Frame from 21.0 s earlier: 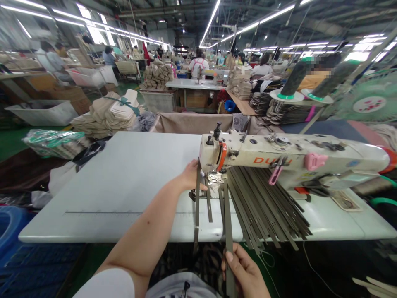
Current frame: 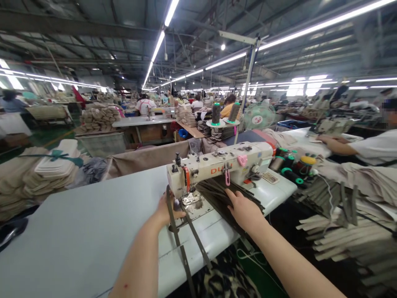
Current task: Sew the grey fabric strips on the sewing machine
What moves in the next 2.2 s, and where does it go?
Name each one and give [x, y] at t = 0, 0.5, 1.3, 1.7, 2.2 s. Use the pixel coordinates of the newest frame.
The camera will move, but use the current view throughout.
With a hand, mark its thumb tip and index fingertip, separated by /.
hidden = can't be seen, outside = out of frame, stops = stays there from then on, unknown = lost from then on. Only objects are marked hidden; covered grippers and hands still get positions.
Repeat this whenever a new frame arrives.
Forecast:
right hand: [232, 205]/[225, 190] [216, 213]/[219, 194] [218, 199]/[222, 190] [219, 200]/[221, 189] [219, 206]/[222, 194]

